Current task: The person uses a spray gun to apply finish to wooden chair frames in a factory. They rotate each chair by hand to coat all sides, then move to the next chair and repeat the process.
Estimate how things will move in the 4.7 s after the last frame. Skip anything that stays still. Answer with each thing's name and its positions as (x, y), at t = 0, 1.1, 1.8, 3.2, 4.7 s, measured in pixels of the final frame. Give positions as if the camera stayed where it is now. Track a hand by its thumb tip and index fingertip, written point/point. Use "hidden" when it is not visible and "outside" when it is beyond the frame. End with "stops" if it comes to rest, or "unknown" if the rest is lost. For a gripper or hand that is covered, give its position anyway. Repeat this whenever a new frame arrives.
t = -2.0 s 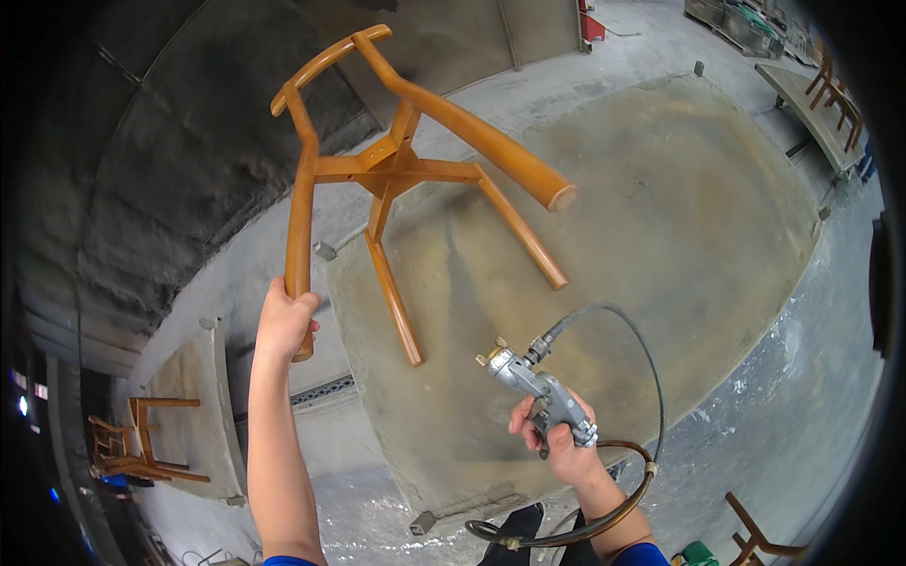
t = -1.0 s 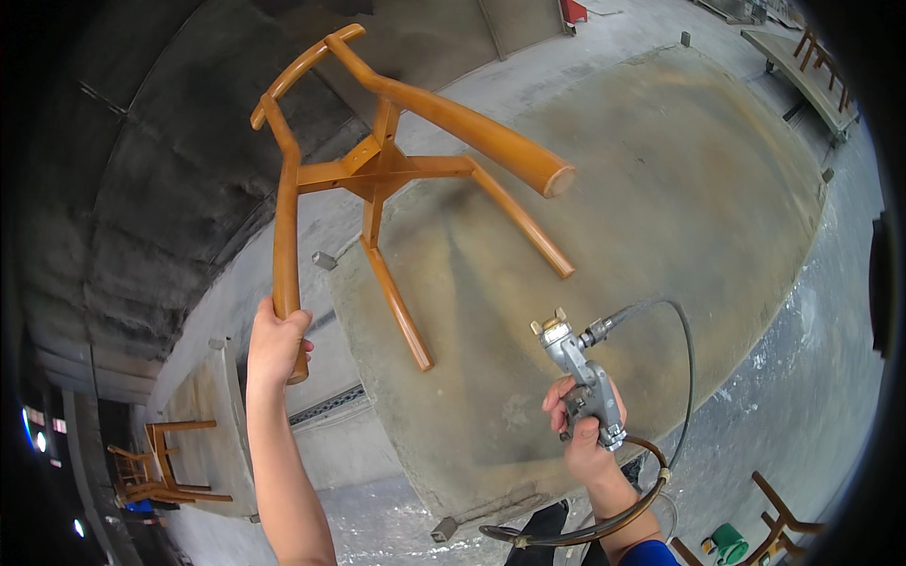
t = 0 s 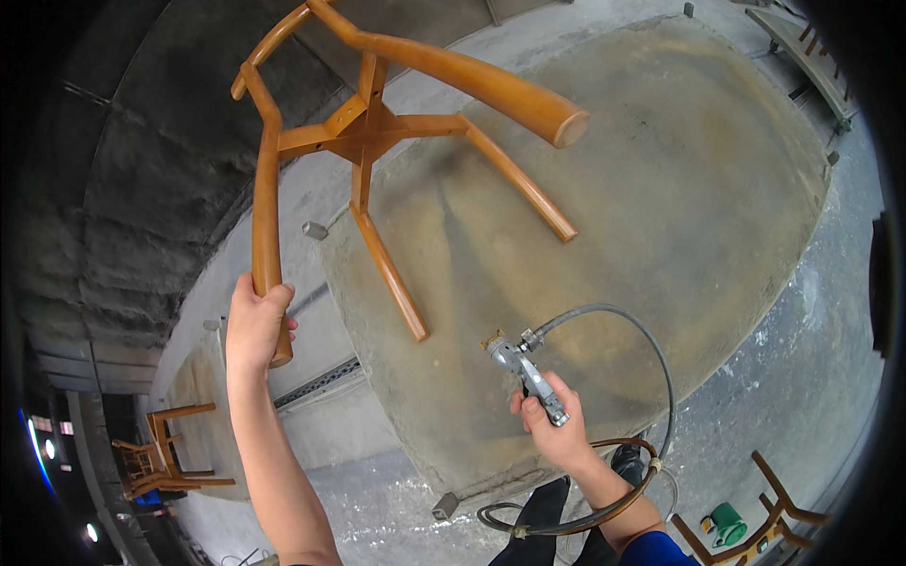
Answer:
wooden chair frame: (362, 132) (368, 124) (359, 116) (302, 133) (316, 107)
metal spray gun: (527, 375) (627, 372) (636, 400) (103, 313) (239, 25)
dark spray hose: (654, 466) (698, 503) (717, 533) hidden hidden
left hand: (288, 287)/(275, 277) (293, 299)/(281, 290) (324, 361)/(289, 336) (388, 389)/(364, 379) (397, 414)/(369, 399)
right hand: (516, 400)/(522, 390) (608, 395)/(612, 390) (615, 427)/(628, 414) (122, 372)/(107, 315) (166, 140)/(251, 76)

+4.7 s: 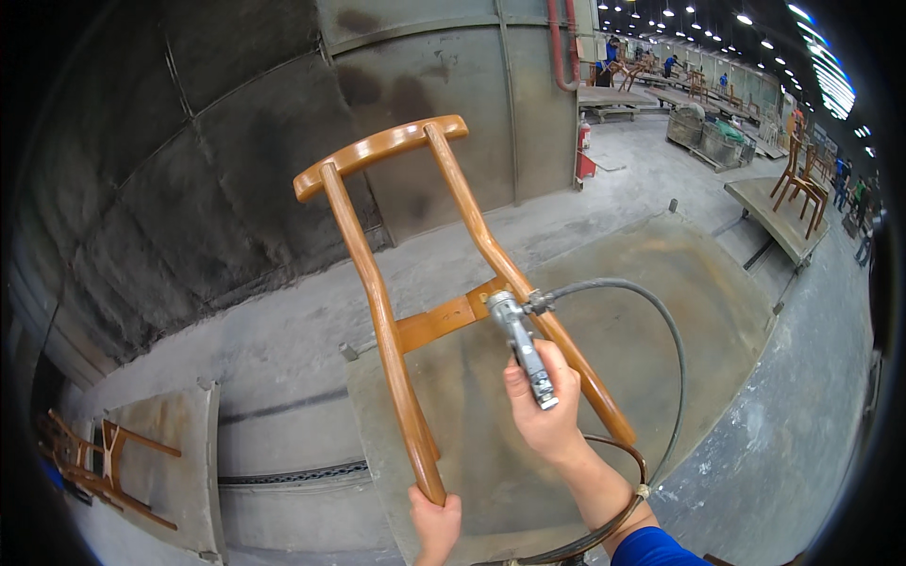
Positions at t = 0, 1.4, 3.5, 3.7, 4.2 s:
wooden chair frame: (450, 314) (492, 355) (573, 371) stops
metal spray gun: (521, 344) (749, 532) outside (768, 538) hidden
dark spray hose: (641, 491) hidden outside outside hidden
left hand: (449, 495)/(428, 486) (473, 515)/(460, 516) outside outside (704, 561)/outside
right hand: (495, 372)/(514, 358) (738, 548)/(750, 526) unknown

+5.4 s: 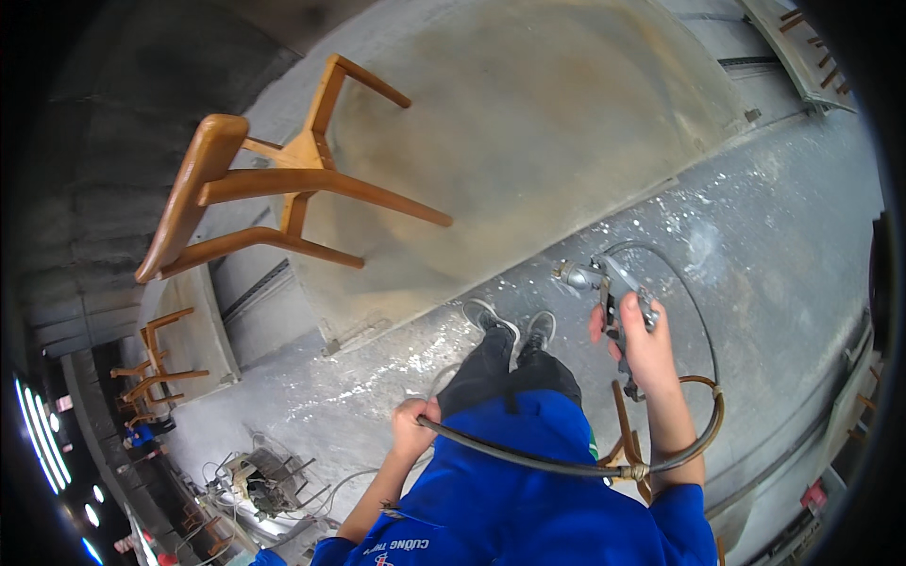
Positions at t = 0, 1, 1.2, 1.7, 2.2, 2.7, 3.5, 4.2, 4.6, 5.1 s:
metal spray gun: (612, 289) (829, 192) (814, 173) (837, 174) outside outside (470, 372) (283, 421) (229, 471) (195, 503)
dark spray hose: (630, 471) (829, 353) (834, 350) (831, 403) outside outside (481, 549) (287, 529) (246, 541) (227, 541)
left hand: (435, 401)/(426, 420) (566, 323)/(549, 355) (570, 332)/(553, 363) (558, 329)/(542, 357) (397, 374)/(383, 389) (363, 417)/(347, 424) (329, 427)/(320, 441) (244, 392)/(237, 402) (237, 398)/(230, 404) (232, 399)/(228, 402)

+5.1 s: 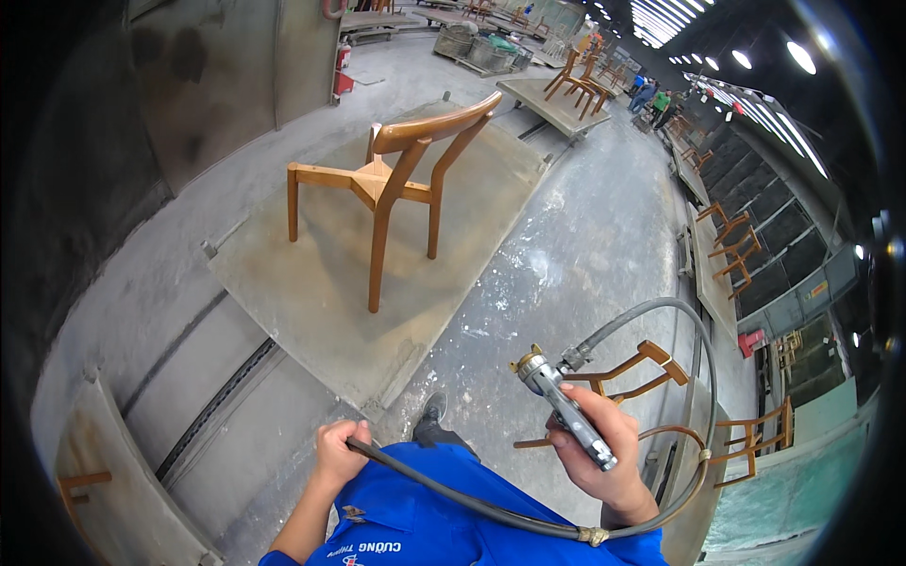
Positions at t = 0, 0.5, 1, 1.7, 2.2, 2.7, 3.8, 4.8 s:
wooden chair frame: (375, 181) (375, 181) (375, 181) (375, 181) (393, 174) (373, 185) (334, 206) (387, 139)
metal spray gun: (563, 405) (579, 384) (638, 271) (598, 229) (559, 231) (549, 213) (548, 212) (613, 208)
dark spray hose: (592, 535) (586, 533) (661, 440) (627, 288) (594, 269) (578, 231) (570, 224) (640, 212)
left hand: (364, 423)/(349, 445) (366, 418)/(349, 438) (441, 393)/(420, 409) (352, 223)/(351, 240) (375, 199)/(382, 217) (366, 209)/(374, 224) (323, 241)/(298, 249) (356, 148)/(323, 175)
right hand: (549, 433)/(568, 385) (553, 415)/(581, 364) (639, 313)/(634, 263) (604, 227)/(591, 229) (562, 227)/(553, 236) (557, 211)/(542, 217) (565, 204)/(541, 218) (637, 203)/(607, 213)

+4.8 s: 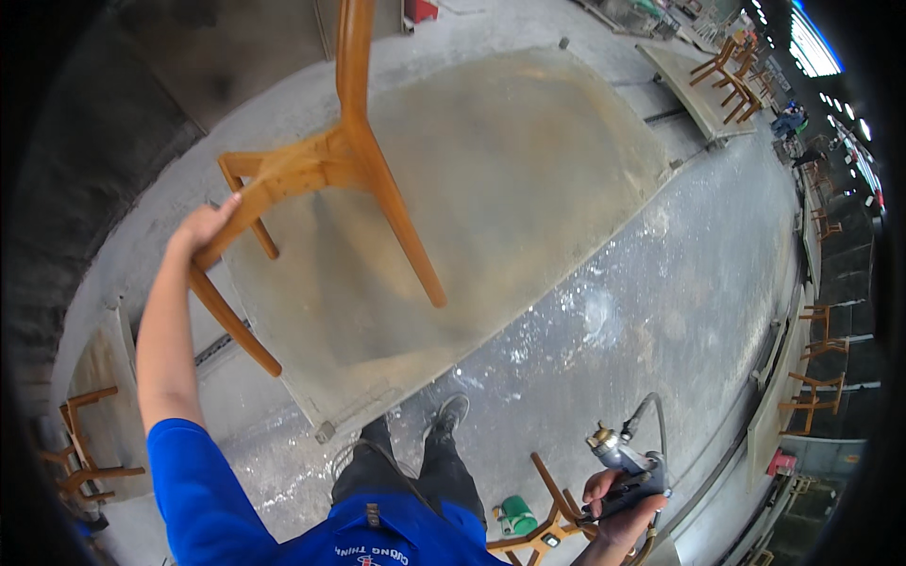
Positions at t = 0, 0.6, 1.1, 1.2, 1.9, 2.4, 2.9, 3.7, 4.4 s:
wooden chair frame: (304, 163) (320, 177) (315, 188) (316, 187) (331, 168) (345, 159) (360, 155) (400, 136) (408, 115)
metal spray gun: (630, 470) (715, 517) outside outside (582, 530) (572, 534) outside (606, 484) (637, 405)
dark spray hose: (654, 524) outside outside outside outside outside outside outside (625, 553)
left hand: (239, 195)/(216, 225) (252, 232)/(246, 248) (259, 253)/(249, 272) (264, 247)/(253, 269) (232, 249)/(231, 234) (231, 265)/(227, 246) (248, 269)/(237, 242) (264, 234)/(252, 215) (258, 197)/(256, 186)
right hand: (669, 502)/(617, 463) outside/(699, 496) unknown

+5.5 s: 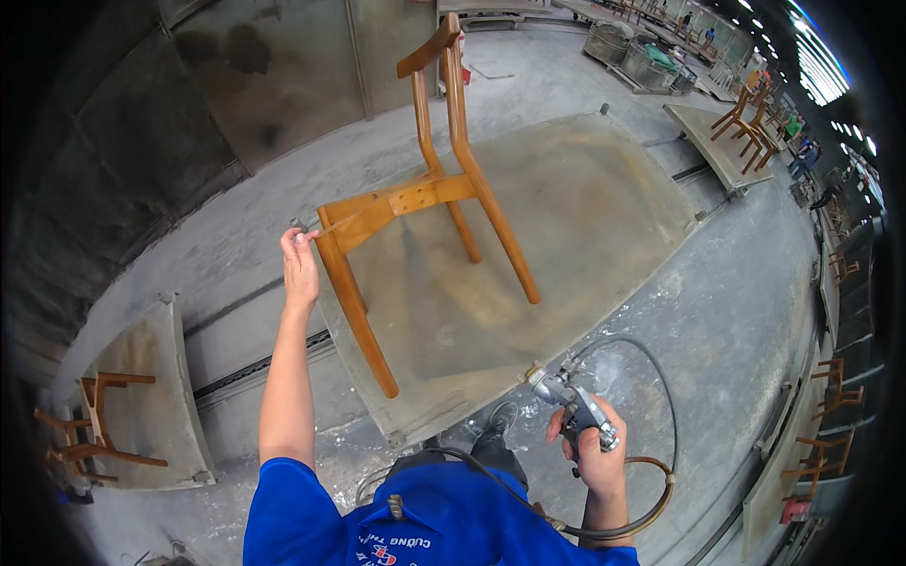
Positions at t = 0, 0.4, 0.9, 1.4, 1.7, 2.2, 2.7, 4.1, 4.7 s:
wooden chair frame: (399, 200) (402, 194) (421, 188) (431, 187) (438, 186) (444, 187) (453, 186) (464, 184) (479, 186)
metal spray gun: (573, 406) (563, 389) (573, 377) (591, 371) (591, 375) (589, 384) (632, 401) (563, 326) (488, 292)
dark spray hose: (556, 525) (545, 507) (540, 495) (552, 488) (559, 490) (556, 504) (579, 522) (610, 392) (530, 351)
left hand: (299, 235)/(300, 231) (303, 232)/(307, 230) (318, 232)/(322, 227) (342, 235)/(348, 226) (350, 238)/(356, 229) (362, 244)/(364, 232) (376, 251)/(375, 236) (382, 218)/(369, 216) (394, 220)/(384, 205)
right hand: (589, 432)/(569, 387) (574, 419)/(563, 380) (572, 405)/(570, 372) (586, 398)/(586, 367) (578, 402)/(589, 369) (573, 408)/(593, 374) (622, 422)/(634, 389) (567, 335)/(558, 325) (486, 302)/(488, 285)

